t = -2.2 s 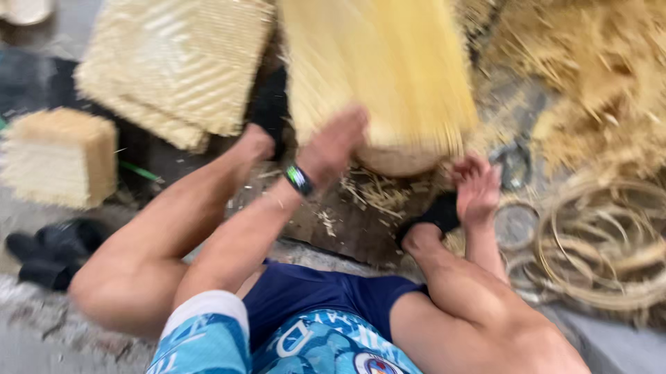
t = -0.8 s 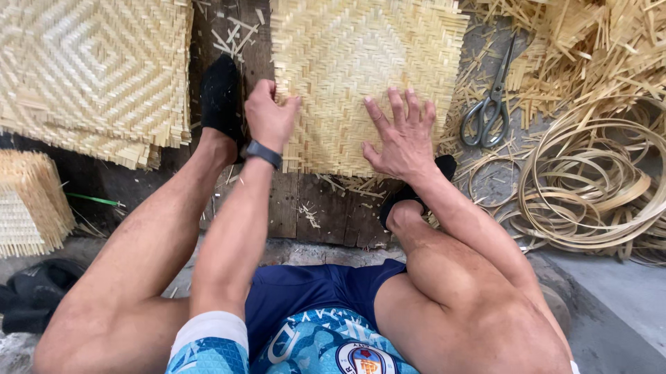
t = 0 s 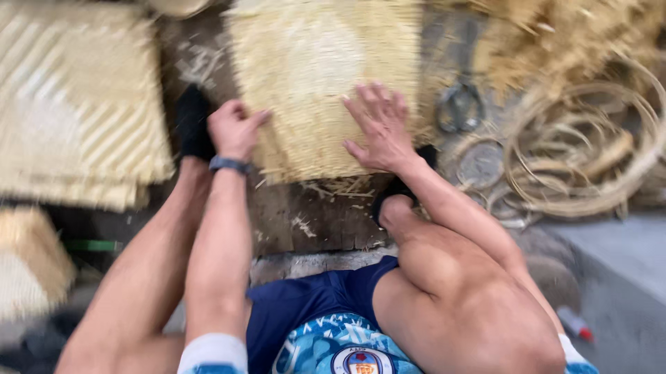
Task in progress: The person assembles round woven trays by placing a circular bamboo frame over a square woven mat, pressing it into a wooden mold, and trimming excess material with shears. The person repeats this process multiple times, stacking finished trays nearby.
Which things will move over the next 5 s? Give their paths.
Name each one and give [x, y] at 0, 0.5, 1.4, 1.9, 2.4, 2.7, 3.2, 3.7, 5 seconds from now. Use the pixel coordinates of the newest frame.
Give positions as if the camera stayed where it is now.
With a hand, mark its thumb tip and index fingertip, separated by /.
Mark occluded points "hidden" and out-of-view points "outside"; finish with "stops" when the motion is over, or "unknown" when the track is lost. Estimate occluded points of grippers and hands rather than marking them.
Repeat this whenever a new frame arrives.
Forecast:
square woven bamboo mat: [325, 85] [310, 87] [316, 129] [316, 129] [316, 129] [316, 129] [316, 129] [316, 129] [328, 99]
round bamboo hoop: hidden [599, 148] [374, 133] [344, 99] [327, 99] [319, 101] [319, 106] [323, 108] [337, 105]
left hand: [266, 115]/[253, 114] [258, 113]/[221, 95] [150, 91]/[195, 142] [188, 89]/[221, 106] [206, 94]/[233, 95] [249, 110]/[238, 94] [253, 114]/[243, 101] [256, 118]/[248, 110] [324, 23]/[323, 13]
right hand: [347, 142]/[346, 98] [534, 166]/[537, 164] [585, 55]/[537, 123] [513, 59]/[467, 82] [444, 72]/[426, 75] [394, 97]/[398, 80] [386, 97]/[388, 86] [387, 95]/[389, 87] [311, 183]/[306, 144]

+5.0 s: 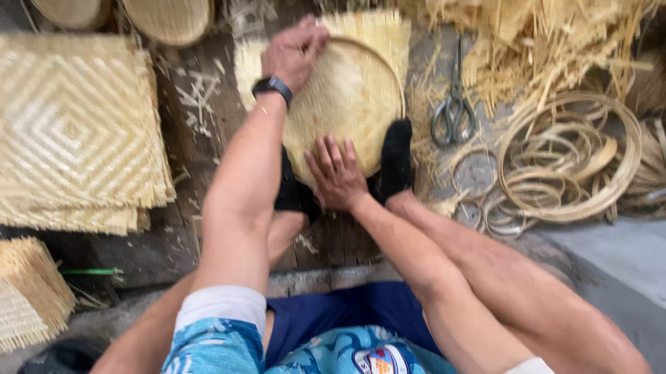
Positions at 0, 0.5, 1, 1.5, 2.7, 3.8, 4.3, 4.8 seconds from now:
square woven bamboo mat: [335, 104] [335, 105] [335, 111] [331, 121] [325, 121] [342, 113] [353, 128] [352, 138]
round bamboo hoop: [339, 109] [339, 113] [342, 118] [336, 124] [332, 94] [341, 108] [346, 128] [343, 140]
round wooden mold: hidden hidden hidden hidden hidden [341, 107] [345, 126] [343, 139]
left hand: [326, 27]/[324, 17] [327, 33]/[328, 26] [327, 29]/[324, 36] [304, 33]/[301, 45] [282, 117]/[250, 99] [239, 93]/[272, 86] [332, 146]/[297, 122] [351, 134]/[312, 109]
right hand: [313, 187]/[308, 149] [306, 179]/[307, 151] [346, 34]/[345, 47] [382, 48]/[378, 69] [375, 128]/[364, 112] [436, 83]/[409, 82] [355, 117]/[343, 81] [432, 107]/[435, 103]

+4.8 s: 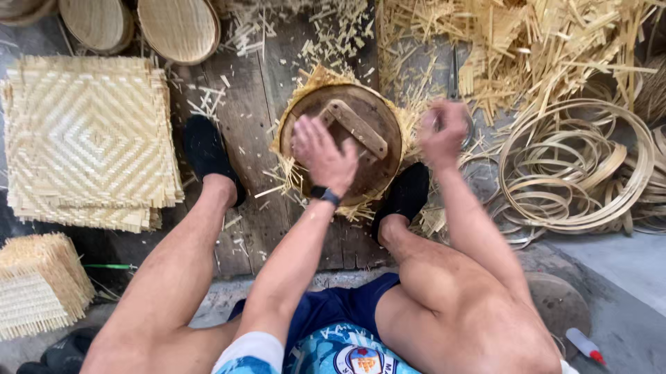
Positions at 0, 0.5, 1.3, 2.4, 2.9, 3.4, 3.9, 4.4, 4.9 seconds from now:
square woven bamboo mat: [341, 143] [332, 129] [331, 130] [330, 135] [330, 137] [332, 133] [333, 134] [331, 137] [329, 141]
round bamboo hoop: [341, 144] [332, 129] [331, 130] [330, 135] [330, 137] [332, 133] [333, 134] [331, 137] [329, 141]
round wooden mold: [341, 143] [332, 129] [331, 130] [330, 134] [330, 137] [332, 133] [333, 134] [331, 137] [329, 141]
metal shears: [455, 102] [442, 141] [403, 118] [420, 119] [409, 115] [414, 116] [405, 105] [409, 105] [404, 114]
left hand: [349, 138]/[311, 115] [372, 146]/[349, 104] [369, 154]/[348, 108] [345, 179]/[365, 140] [374, 153]/[339, 121] [367, 173]/[353, 127] [353, 187]/[355, 138] [332, 193]/[349, 151] [353, 166]/[335, 122]
right hand: [431, 112]/[434, 108] [438, 167]/[441, 157] [410, 134]/[427, 128] [426, 129]/[440, 117] [436, 115]/[436, 116] [436, 109]/[439, 114] [417, 102]/[428, 102] [435, 115]/[443, 109] [422, 117]/[430, 119]

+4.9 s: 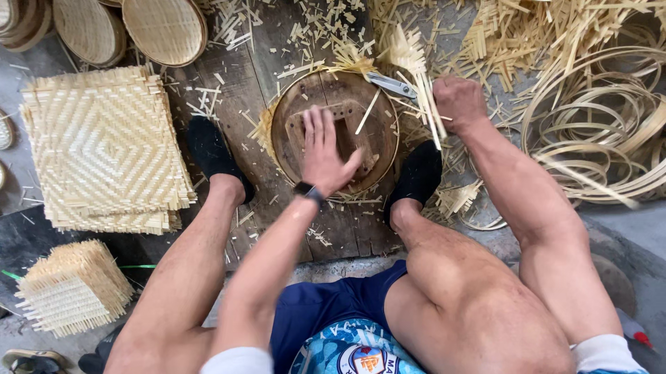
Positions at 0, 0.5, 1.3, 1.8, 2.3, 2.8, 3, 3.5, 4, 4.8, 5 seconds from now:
square woven bamboo mat: [334, 132] [329, 133] [323, 127] [321, 127] [327, 128] [328, 131] [328, 133] [323, 133] [329, 137] [334, 137] [329, 133]
round bamboo hoop: [334, 132] [329, 133] [323, 129] [321, 128] [327, 128] [328, 131] [328, 133] [323, 133] [329, 137] [334, 137] [329, 133]
round wooden mold: [334, 132] [329, 133] [323, 128] [321, 128] [327, 128] [328, 131] [328, 133] [323, 133] [329, 137] [334, 137] [329, 133]
metal shears: [410, 93] [418, 97] [393, 93] [398, 93] [409, 91] [403, 90] [383, 85] [381, 85] [484, 66] stops
left hand: [362, 155]/[337, 112] [360, 163]/[349, 111] [330, 177]/[357, 135] [363, 145]/[323, 113] [360, 165]/[339, 118] [347, 179]/[347, 130] [343, 181]/[346, 131] [324, 175]/[345, 142] [334, 76]/[330, 74] [334, 68]/[323, 73] [284, 95]/[279, 94]
right hand: [434, 92]/[444, 93] [423, 99]/[439, 95] [417, 102]/[428, 86] [411, 102]/[432, 98] [424, 99]/[439, 94] [415, 93]/[435, 89] [402, 96]/[416, 84] [401, 96]/[415, 87] [461, 102]/[468, 93] [388, 132]/[394, 131] [387, 141]/[392, 138]

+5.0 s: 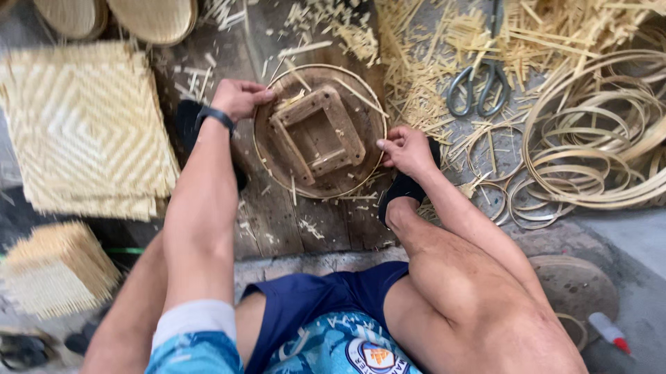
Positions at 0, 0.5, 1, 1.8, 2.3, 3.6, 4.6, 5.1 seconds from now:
square woven bamboo mat: [319, 132] [335, 117] [334, 112] [328, 100] [314, 54] hidden hidden hidden
round bamboo hoop: [319, 132] [335, 117] [334, 112] [333, 103] [314, 54] hidden hidden hidden
round wooden mold: [319, 132] [332, 119] [331, 114] [352, 106] [406, 157] [326, 112] stops
square woven bamboo mat: [83, 123] [83, 123] [83, 123] [83, 123] [83, 123] [82, 154] [67, 168] [58, 176]
left hand: [274, 92]/[269, 90] [284, 152]/[280, 151] [313, 177]/[309, 178] [313, 165]/[293, 145] [242, 38]/[256, 63] [136, 154]/[140, 156] unknown
right hand: [379, 143]/[384, 140] [398, 131]/[403, 125] [397, 140]/[402, 138] [340, 135]/[350, 100] [447, 146]/[425, 135] [393, 147]/[377, 147] [397, 148]/[391, 149] [404, 143]/[399, 144]

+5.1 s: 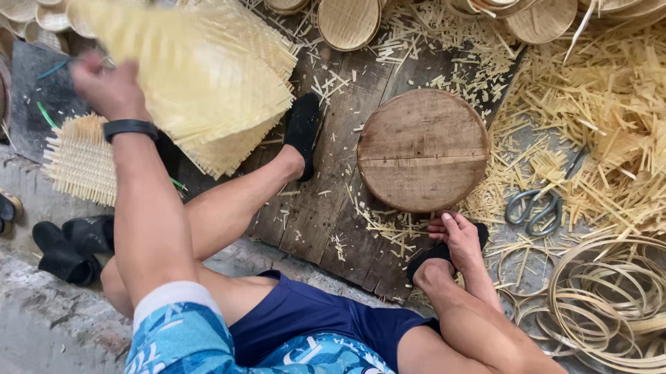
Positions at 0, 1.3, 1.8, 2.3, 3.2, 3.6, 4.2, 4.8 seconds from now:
square woven bamboo mat: [187, 64] [426, 142] [434, 143] [402, 143] [433, 160] stops
round bamboo hoop: hidden [616, 303] [616, 303] [616, 303] [656, 275] [523, 159] [483, 155] [474, 144]
left hand: [127, 62]/[124, 59] [366, 131]/[362, 127] [374, 147]/[369, 144] [347, 143]/[341, 130] [425, 141]/[428, 118] [412, 112]/[426, 135] [393, 109]/[401, 128] [378, 104]/[389, 126]
right hand: [448, 214]/[440, 212] [409, 185]/[424, 153] [410, 191]/[428, 159] [534, 240]/[570, 239] outside outside [631, 194]/[587, 184] [616, 187]/[580, 174]

